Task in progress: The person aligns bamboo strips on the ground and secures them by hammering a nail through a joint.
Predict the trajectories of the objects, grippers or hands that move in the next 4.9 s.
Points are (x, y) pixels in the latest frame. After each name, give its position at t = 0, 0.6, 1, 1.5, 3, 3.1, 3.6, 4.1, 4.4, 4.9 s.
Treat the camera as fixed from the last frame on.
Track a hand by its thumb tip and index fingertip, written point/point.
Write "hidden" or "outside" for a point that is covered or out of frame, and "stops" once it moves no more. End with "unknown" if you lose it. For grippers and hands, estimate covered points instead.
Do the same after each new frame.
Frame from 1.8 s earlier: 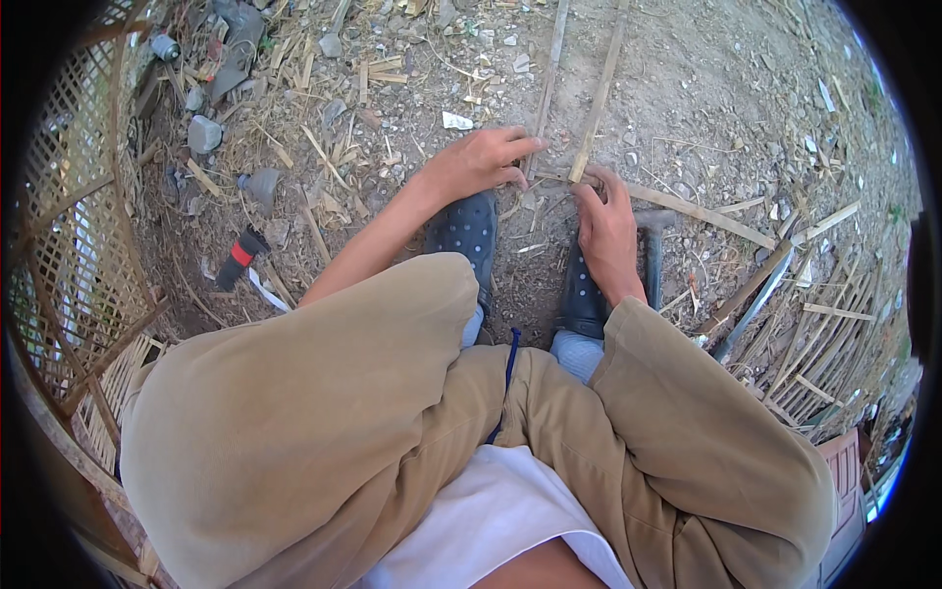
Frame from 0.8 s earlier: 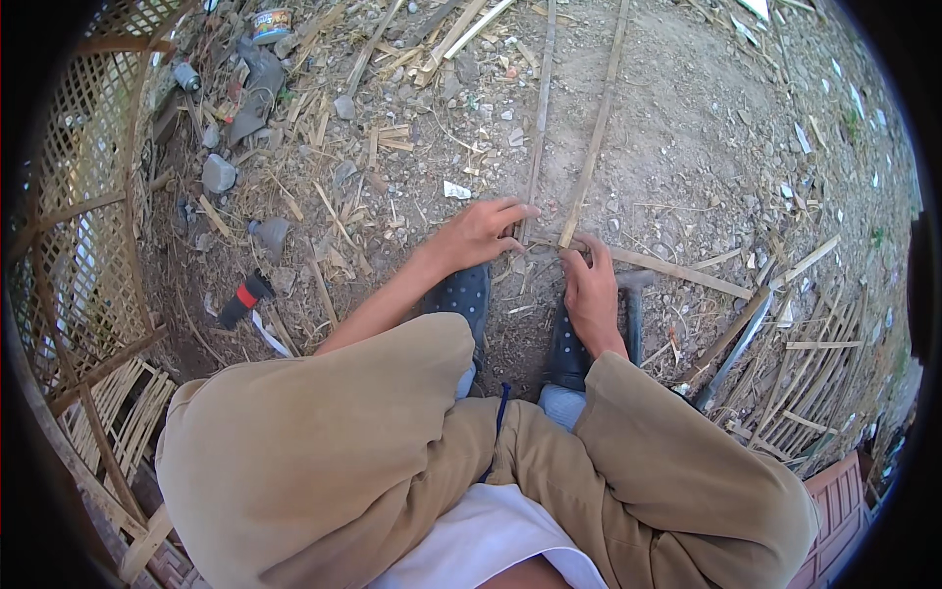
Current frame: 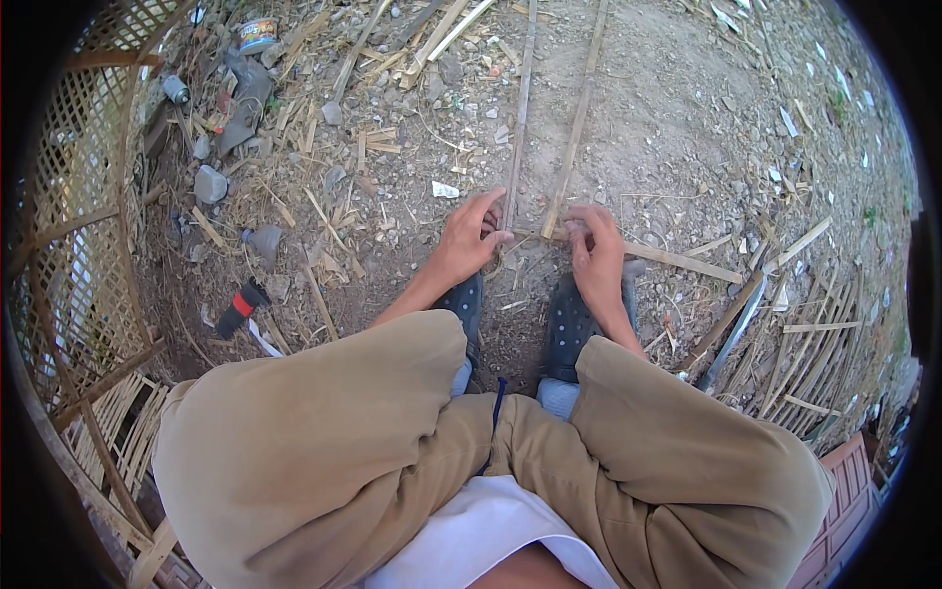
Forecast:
long tan bamboo strip: (583, 109) (580, 109) (578, 116) (572, 119) (561, 142) (561, 144) (563, 144) (560, 150) stops
left hand: (508, 237)/(504, 190) (505, 233)/(505, 187) (502, 231)/(504, 186) (504, 228)/(502, 185) (504, 228)/(498, 188) (504, 228)/(498, 188) (521, 252)/(542, 229) (518, 254)/(543, 229) (521, 248)/(535, 217) (526, 239)/(535, 215)
right hand: (573, 226)/(570, 217) (562, 193)/(558, 190) (560, 196)/(559, 191) (559, 196)/(558, 191) (554, 192)/(550, 185) (555, 192)/(552, 186) (557, 193)/(553, 186) (571, 237)/(574, 226) (566, 216)/(565, 207) (565, 218)/(564, 210)

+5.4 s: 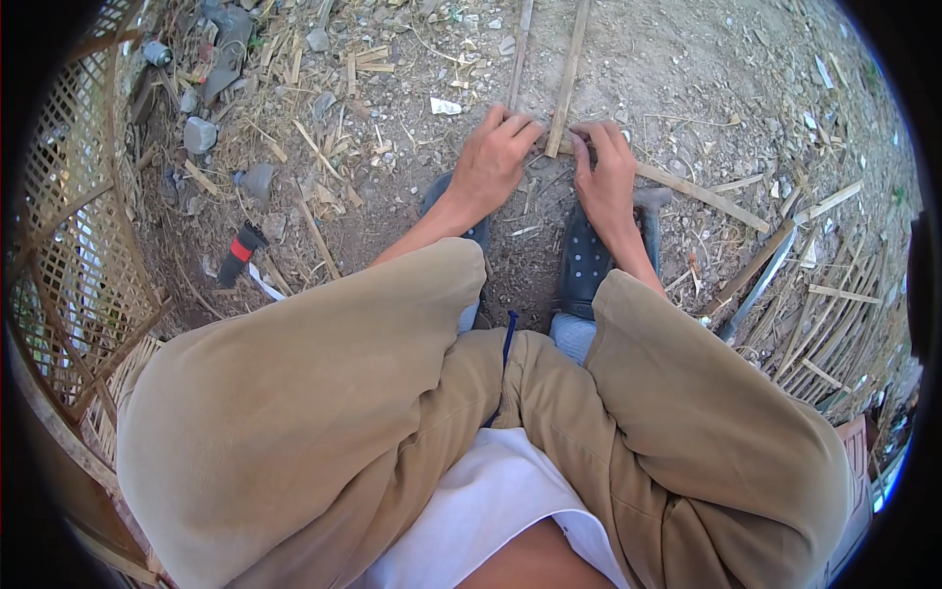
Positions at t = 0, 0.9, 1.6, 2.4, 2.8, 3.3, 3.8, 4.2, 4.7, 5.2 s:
long tan bamboo strip: (570, 74) (585, 15) (581, 19) (575, 15) (569, 17) (569, 23) (593, 28) (583, 30) (571, 28) (679, 70)
left hand: (519, 151)/(542, 128) (527, 157)/(545, 137) (519, 157)/(542, 142) (533, 162)/(543, 139) (534, 171)/(549, 125) (550, 178)/(553, 129) (574, 170)/(572, 130) (568, 141)/(583, 142) (561, 125)/(583, 141) (619, 149)/(628, 177)
right hand: (578, 138)/(578, 127) (573, 125)/(574, 116) (567, 123)/(566, 117) (564, 119)/(563, 112) (559, 118)/(559, 111) (560, 119)/(557, 115) (588, 108)/(587, 108) (569, 111)/(573, 108) (562, 112)/(566, 108) (621, 142)/(626, 139)

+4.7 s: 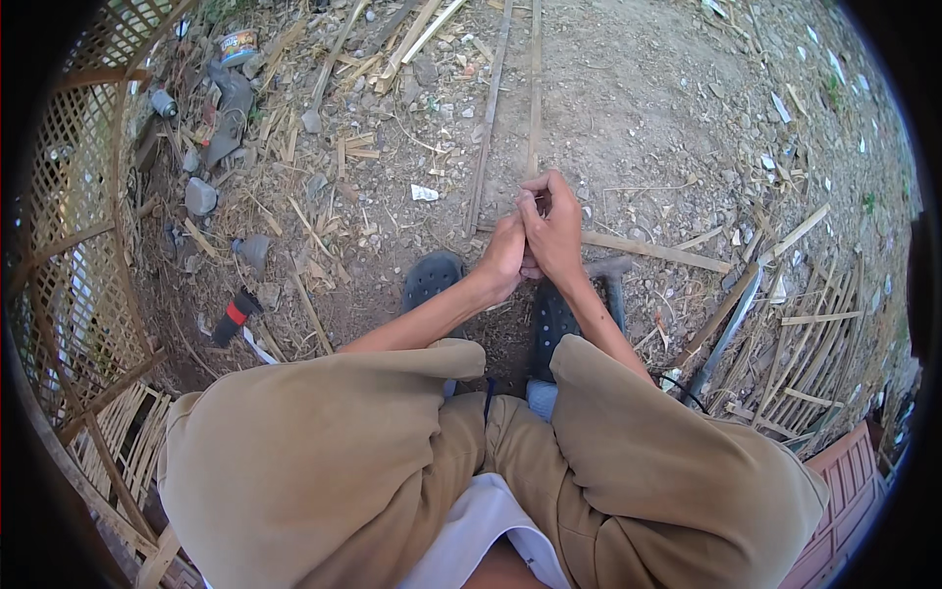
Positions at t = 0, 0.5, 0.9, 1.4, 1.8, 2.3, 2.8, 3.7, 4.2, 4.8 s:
long tan bamboo strip: (534, 110) (635, 139) (540, 102) (535, 119) (534, 126) (532, 130) (532, 145) (527, 154) (526, 158) (526, 162)
left hand: (528, 205)/(548, 218) (582, 222)/(591, 247) (535, 210)/(543, 208) (500, 241)/(511, 216) (501, 232)/(510, 210) (466, 211)/(473, 190) (511, 241)/(521, 216) (512, 235)/(530, 205) (507, 232)/(523, 200) (509, 230)/(521, 206)
right hand: (527, 193)/(531, 189) (583, 216)/(588, 212) (534, 189)/(538, 185) (537, 181)/(538, 175) (533, 204)/(532, 194) (532, 219)/(529, 208) (543, 235)/(537, 224) (531, 220)/(533, 210) stops

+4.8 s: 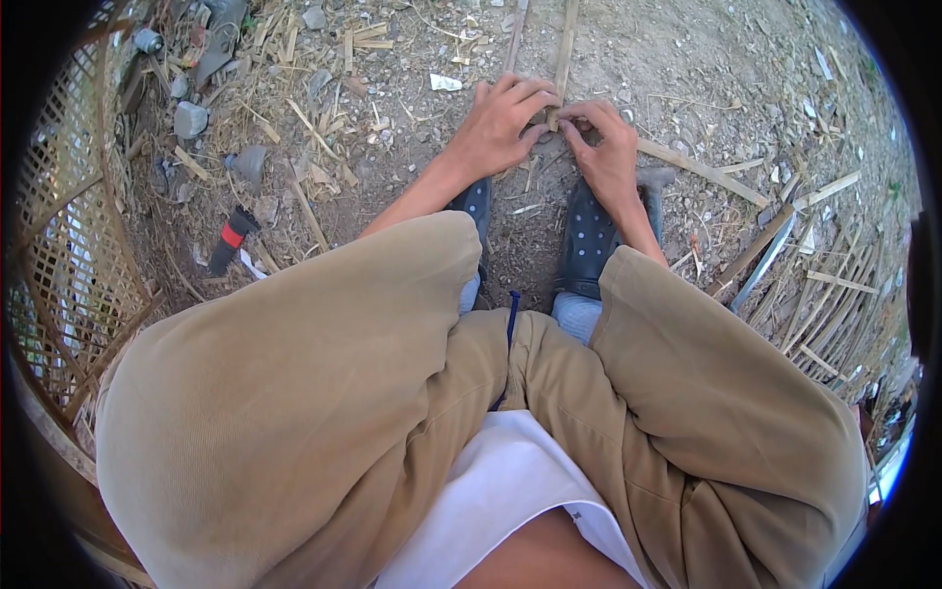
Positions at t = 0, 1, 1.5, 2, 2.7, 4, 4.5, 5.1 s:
long tan bamboo strip: (564, 59) (563, 66) (562, 70) (563, 72) (561, 75) (572, 19) (571, 31) (565, 40)
hammer with dark handle: (653, 212) (653, 212) (653, 212) (653, 212) (653, 212) (654, 217) (689, 220) (599, 159)
right hand: (564, 123)/(565, 111) (562, 125)/(563, 108) (560, 129)/(562, 105) (558, 128)/(564, 105) (560, 126)/(568, 107) (647, 256)/(667, 234) (673, 252)/(684, 254) (576, 200)/(585, 202)

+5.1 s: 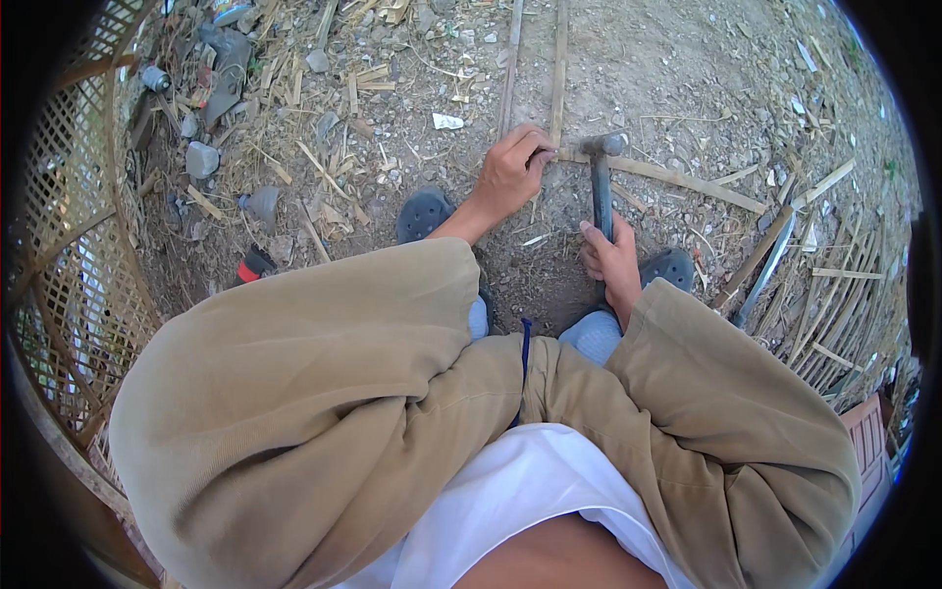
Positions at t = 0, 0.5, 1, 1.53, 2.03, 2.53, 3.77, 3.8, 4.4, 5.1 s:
long tan bamboo strip: (559, 71) (564, 70) (564, 71) (558, 75) (562, 77) (564, 74) (563, 82) (563, 82) (565, 85) (565, 90)
hammer with dark handle: (601, 186) (603, 193) (585, 198) (577, 201) (579, 197) (582, 193) (587, 194) (590, 198) (591, 200) (605, 190)
right hand: (581, 227)/(590, 228) (583, 232)/(590, 233) (579, 229)/(590, 230) (580, 232)/(588, 233) (585, 228)/(587, 233) (590, 227)/(588, 231) (591, 226)/(593, 230) (593, 227)/(594, 230) (594, 229)/(594, 233) (608, 219)/(600, 233)

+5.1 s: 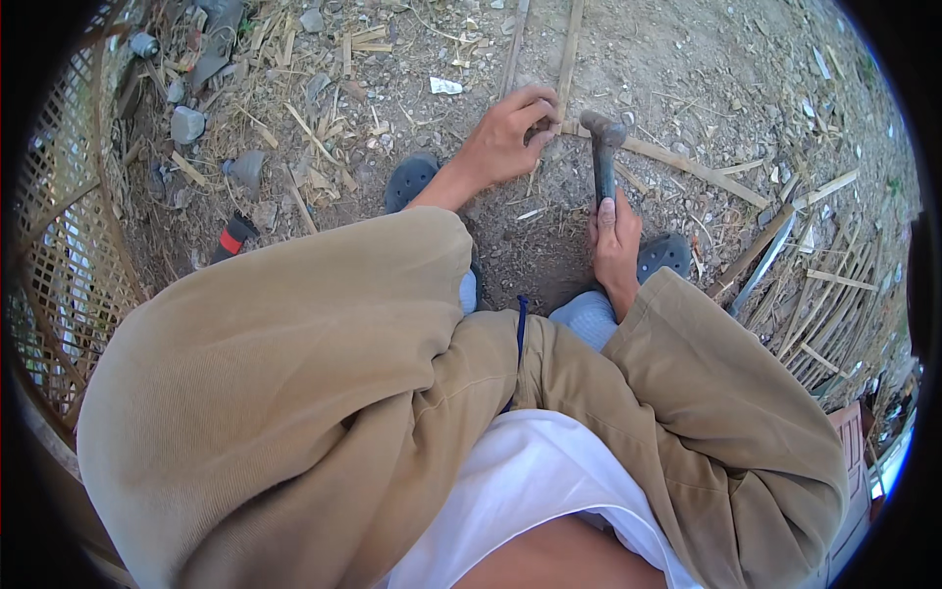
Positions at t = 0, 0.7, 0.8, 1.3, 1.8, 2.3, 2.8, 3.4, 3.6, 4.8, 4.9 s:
left hand: (550, 136)/(556, 122) (542, 133)/(561, 117) (542, 134)/(561, 118) (544, 133)/(562, 114) (544, 128)/(556, 113) (546, 123)/(550, 116) (544, 120)/(549, 120) (545, 118)/(549, 117) (551, 121)/(550, 118) stops
right hand: (605, 196)/(595, 210) (603, 192)/(590, 212) (605, 192)/(591, 212) (600, 191)/(588, 209) (600, 191)/(588, 210) (597, 191)/(589, 213) (598, 193)/(587, 215) (585, 203)/(589, 209) (591, 204)/(591, 209) stops

